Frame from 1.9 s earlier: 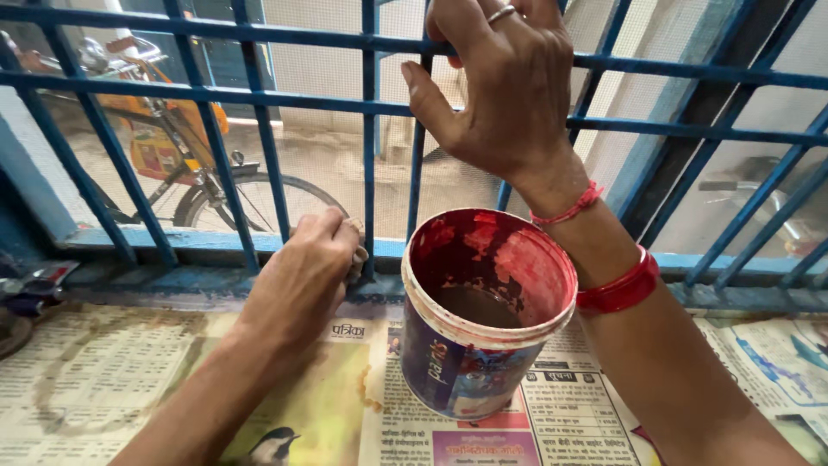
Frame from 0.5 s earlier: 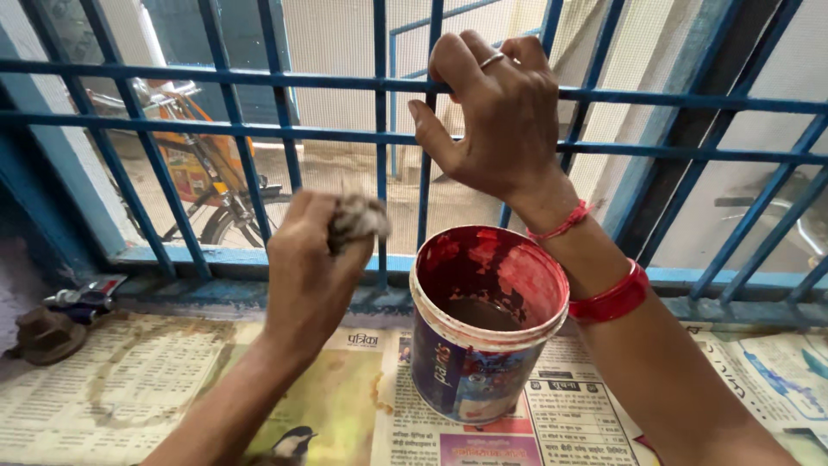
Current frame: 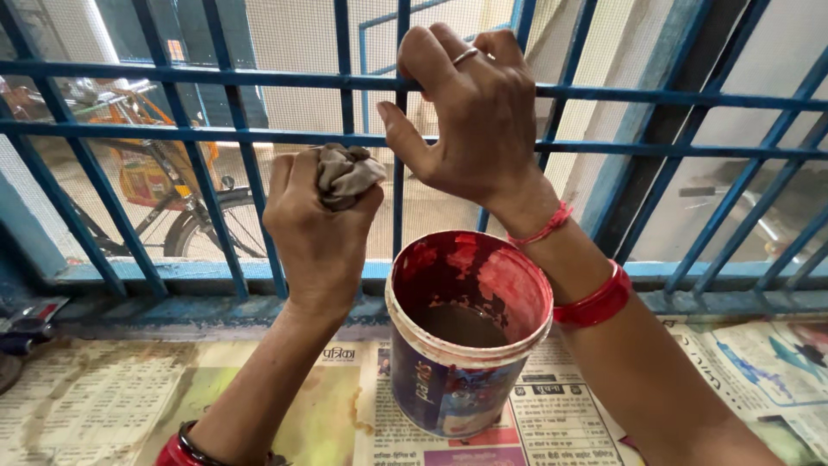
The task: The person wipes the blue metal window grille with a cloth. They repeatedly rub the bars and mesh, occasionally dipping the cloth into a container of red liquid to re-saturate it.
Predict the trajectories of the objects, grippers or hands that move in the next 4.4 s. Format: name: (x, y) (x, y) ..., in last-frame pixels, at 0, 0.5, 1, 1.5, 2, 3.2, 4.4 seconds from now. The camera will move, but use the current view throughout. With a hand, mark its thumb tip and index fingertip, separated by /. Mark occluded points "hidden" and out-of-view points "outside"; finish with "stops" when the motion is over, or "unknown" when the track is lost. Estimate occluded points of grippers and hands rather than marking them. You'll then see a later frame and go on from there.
crumpled grey-beige cloth: (345, 176) (361, 249) (352, 191) (363, 263) (285, 240) outside (395, 188)
plastic paint bucket with red interior: (463, 334) (463, 334) (463, 334) (463, 334) (472, 344) outside (12, 355)
left hand: (374, 180)/(342, 164) (379, 249)/(362, 239) (383, 187)/(351, 199) (365, 254)/(358, 258) (302, 235)/(290, 214) outside (365, 211)/(364, 162)
right hand: (392, 108)/(421, 88) (406, 111)/(420, 90) (402, 117)/(412, 87) (389, 110)/(404, 81) (419, 276)/(379, 275) (22, 217)/(52, 242) (414, 199)/(392, 171)

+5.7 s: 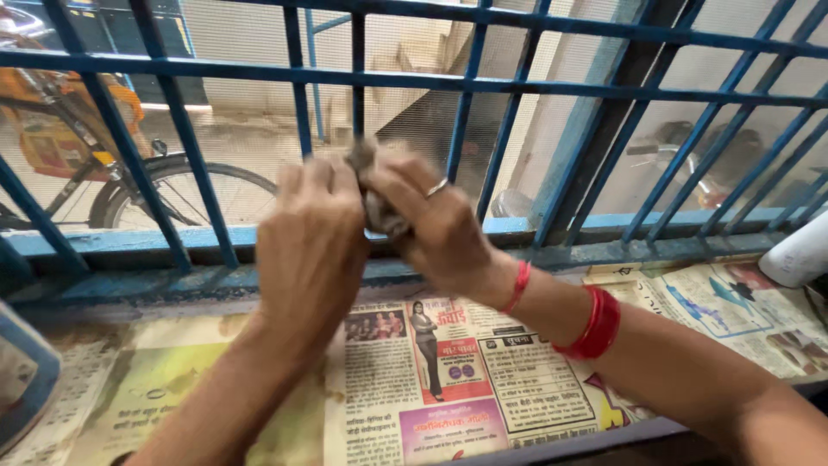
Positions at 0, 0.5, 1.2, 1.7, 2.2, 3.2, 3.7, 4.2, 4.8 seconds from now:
crumpled grey-beige cloth: (371, 192) (363, 247) (370, 243) (372, 173) (305, 80) (293, 134) (308, 191) (312, 219) (474, 140)
left hand: (345, 201)/(330, 162) (334, 243)/(330, 218) (339, 233)/(341, 217) (336, 196)/(333, 158) (283, 118)/(266, 83) (289, 157)/(264, 96) (297, 182)/(285, 161) (302, 207)/(287, 190) (385, 167)/(343, 108)
right hand: (373, 202)/(363, 164) (350, 254)/(345, 222) (360, 244)/(352, 222) (347, 191)/(357, 163) (289, 116)/(286, 74) (309, 163)/(283, 112) (312, 208)/(296, 176) (315, 221)/(302, 179) (427, 164)/(459, 125)

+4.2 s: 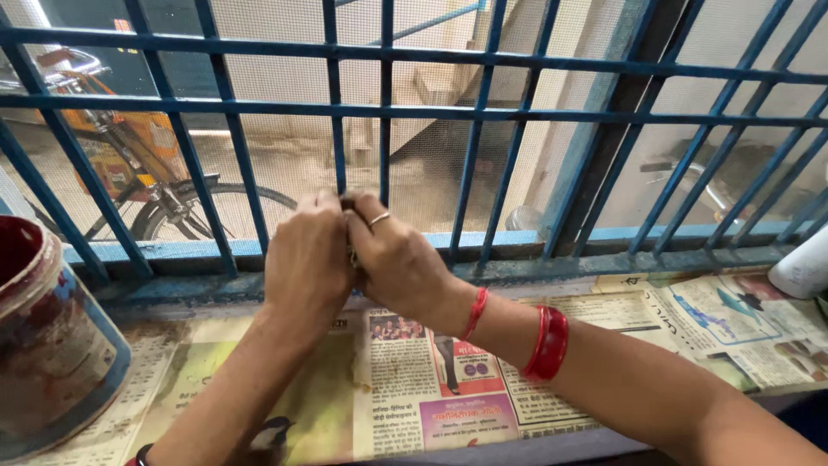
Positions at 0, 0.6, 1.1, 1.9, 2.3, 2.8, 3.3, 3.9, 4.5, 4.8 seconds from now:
crumpled grey-beige cloth: (352, 239) (488, 174) (450, 244) (454, 226) (438, 268) (463, 185) (454, 207) (462, 164) (459, 176) (447, 228)
left hand: (343, 229)/(332, 216) (415, 196)/(382, 150) (398, 192)/(371, 166) (389, 194)/(366, 172) (388, 194)/(368, 172) (388, 197)/(371, 172) (389, 197)/(370, 174) (383, 196)/(363, 172) stops
right hand: (355, 241)/(345, 206) (449, 193)/(475, 162) (431, 233)/(449, 219) (448, 221)/(452, 209) (439, 272)/(440, 262) (455, 199)/(462, 173) (448, 215)/(461, 183) (450, 188)/(464, 161) (450, 199)/(471, 181) (440, 228)/(462, 215)

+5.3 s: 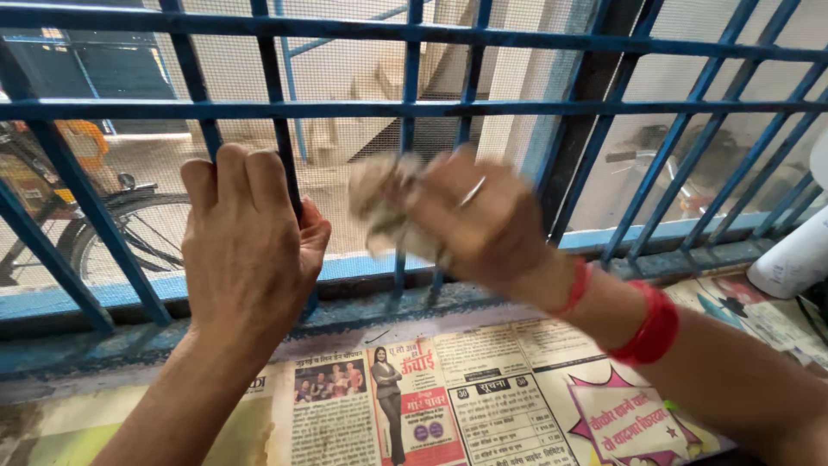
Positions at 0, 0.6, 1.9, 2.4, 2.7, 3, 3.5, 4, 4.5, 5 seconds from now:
crumpled grey-beige cloth: (391, 203) (385, 192) (452, 179) (448, 186) (429, 249) (418, 269) (509, 126) (455, 118) (383, 118) outside
left hand: (305, 208)/(268, 183) (301, 205)/(268, 181) (303, 208)/(272, 182) (304, 206)/(273, 183) (303, 208)/(273, 186) (304, 204)/(271, 182) (313, 203)/(281, 179) (335, 217)/(289, 169) (380, 161)/(354, 94) (284, 166)/(231, 8)
right hand: (383, 223)/(407, 206) (379, 220)/(393, 197) (437, 199)/(439, 173) (431, 226)/(442, 184) (418, 242)/(423, 223) (414, 259)/(425, 244) (496, 116)/(522, 98) (458, 78)/(466, 50) (450, 14)/(352, 21) outside

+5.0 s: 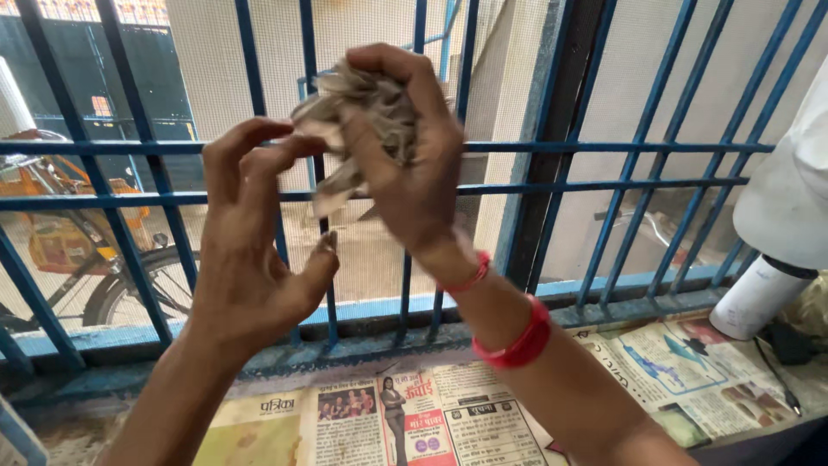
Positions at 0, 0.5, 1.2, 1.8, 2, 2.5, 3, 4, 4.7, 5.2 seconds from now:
crumpled grey-beige cloth: (360, 129) (364, 153) (355, 164) (436, 131) (322, 156) (273, 178) (327, 190) (308, 193) (298, 193) (94, 202)
left hand: (326, 234)/(306, 151) (311, 225)/(240, 129) (306, 235)/(243, 130) (308, 238)/(247, 133) (323, 245)/(251, 133) (267, 176)/(248, 150) (326, 190)/(305, 177) (322, 203)/(306, 192) (333, 210)/(313, 198) (84, 210)/(109, 194)
right hand: (356, 119)/(357, 88) (366, 129)/(346, 127) (349, 142)/(335, 158) (443, 115)/(425, 118) (307, 190)/(297, 186) (358, 133)/(357, 99) (332, 135)/(342, 86) (351, 140)/(352, 101) (351, 143)/(354, 122) (354, 144)/(353, 127)

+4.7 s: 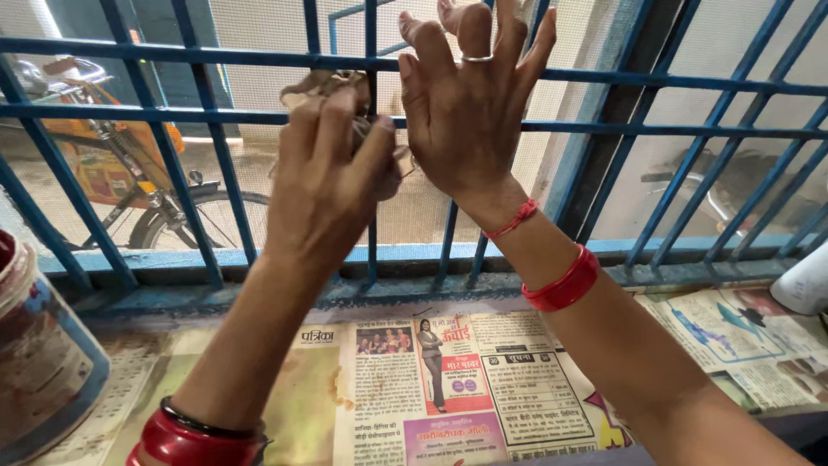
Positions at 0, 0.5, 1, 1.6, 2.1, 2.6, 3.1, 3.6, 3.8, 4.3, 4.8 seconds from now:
crumpled grey-beige cloth: (343, 116) (127, 113) (157, 101) (267, 108) (300, 125) (148, 99) (349, 101) (159, 89) (310, 102) (75, 87) (312, 87)
left hand: (380, 139)/(360, 123) (116, 120)/(141, 105) (141, 118)/(141, 107) (283, 143)/(259, 134) (339, 139)/(319, 130) (161, 125)/(147, 106) (351, 144)/(336, 126) (169, 99)/(184, 92) (328, 132)/(326, 118) (95, 112)/(86, 93) (317, 130)/(311, 124)
right hand: (408, 55)/(412, 30) (411, 58)/(411, 37) (405, 61)/(404, 37) (403, 66)/(405, 46) (402, 65)/(411, 61) (404, 65)/(410, 54) (401, 63)/(411, 51) (408, 65)/(413, 50) (403, 66)/(410, 49) (402, 68)/(409, 50) (392, 72)/(408, 53)

